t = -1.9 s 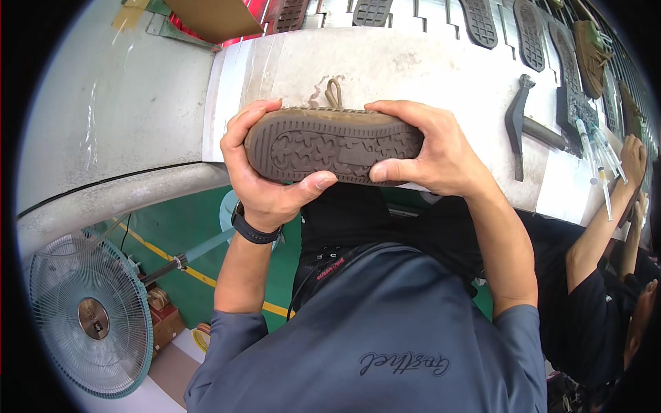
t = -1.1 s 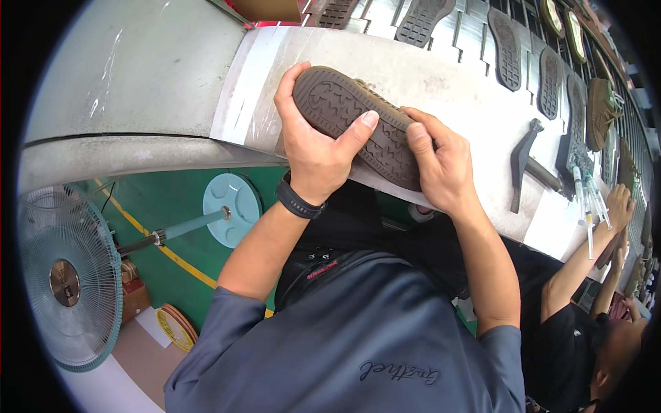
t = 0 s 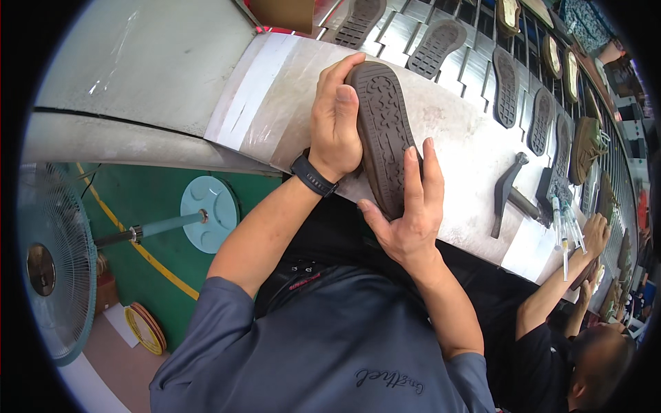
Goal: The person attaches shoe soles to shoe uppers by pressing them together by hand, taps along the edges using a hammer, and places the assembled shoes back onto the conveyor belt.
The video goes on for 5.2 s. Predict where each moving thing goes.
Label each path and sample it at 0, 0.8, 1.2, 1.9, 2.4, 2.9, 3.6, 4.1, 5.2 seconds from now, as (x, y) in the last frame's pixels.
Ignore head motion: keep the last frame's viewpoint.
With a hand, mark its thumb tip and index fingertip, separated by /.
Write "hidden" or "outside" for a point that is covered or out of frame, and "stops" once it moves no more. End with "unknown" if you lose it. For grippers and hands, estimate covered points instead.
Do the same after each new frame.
brown suede shoe with dark sole: (384, 136) (400, 171) (426, 214) (403, 176) (418, 194) (434, 147) (386, 210) (379, 273) (354, 273)
left hand: (346, 82)/(360, 57) (353, 106)/(389, 101) (452, 238)/(427, 145) (399, 114)/(400, 105) (413, 222)/(467, 177) (473, 183)/(463, 126) (395, 197)/(404, 146) (360, 229)/(369, 219) (346, 221)/(374, 212)
right hand: (371, 192)/(416, 143) (421, 229)/(427, 174) (432, 271)/(417, 228) (411, 234)/(451, 192) (420, 232)/(450, 192) (421, 249)/(494, 183) (375, 273)/(440, 226) (383, 325)/(411, 275) (402, 283)/(398, 282)

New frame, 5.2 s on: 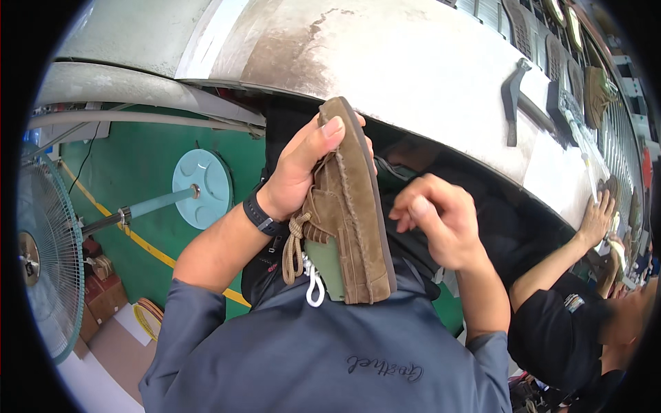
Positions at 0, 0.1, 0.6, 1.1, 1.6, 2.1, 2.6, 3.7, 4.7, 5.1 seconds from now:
brown suede shoe with dark sole: (349, 206) (352, 211) (362, 219) (360, 193) (361, 172) (421, 140) (403, 165) outside stops
dark rubber sole: (575, 81) (575, 81) (575, 81) (575, 81) (575, 81) (575, 81) (575, 81) (575, 81) (579, 95) (573, 31)
left hand: (325, 113)/(362, 116) (340, 116)/(372, 123) (365, 126)/(386, 139) (351, 83)/(384, 108) (310, 42)/(354, 64) (328, 42)/(357, 31) (376, 114)/(350, 53) (359, 75)/(360, 47) (404, 54)/(410, 48) (399, 67)/(398, 58)
right hand: (408, 198)/(404, 203) (400, 171)/(393, 200) (384, 164)/(393, 187) (412, 167)/(407, 182) (426, 226)/(419, 169) (482, 211)/(431, 164) (469, 223)/(414, 185) outside/(511, 2) (579, 95)/(592, 105) (570, 43)/(586, 50)

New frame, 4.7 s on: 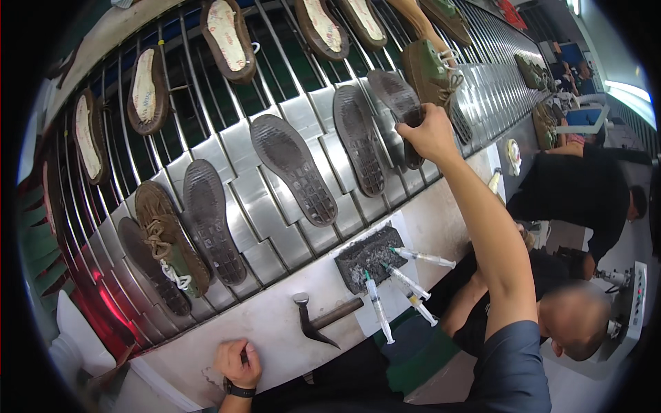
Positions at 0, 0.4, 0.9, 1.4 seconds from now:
dark rubber sole: (400, 108) (350, 10) (315, 23) (254, 373)
brown shoe upper with white underside: (322, 26) (322, 26) (309, 35) (185, 341)
left hand: (245, 342)/(243, 339) (251, 347)/(246, 347) (221, 336)/(219, 327) (170, 405)/(159, 383)
right hand: (398, 126)/(422, 107) (355, 35)/(381, 18) (329, 68)/(373, 27) (260, 389)/(244, 369)

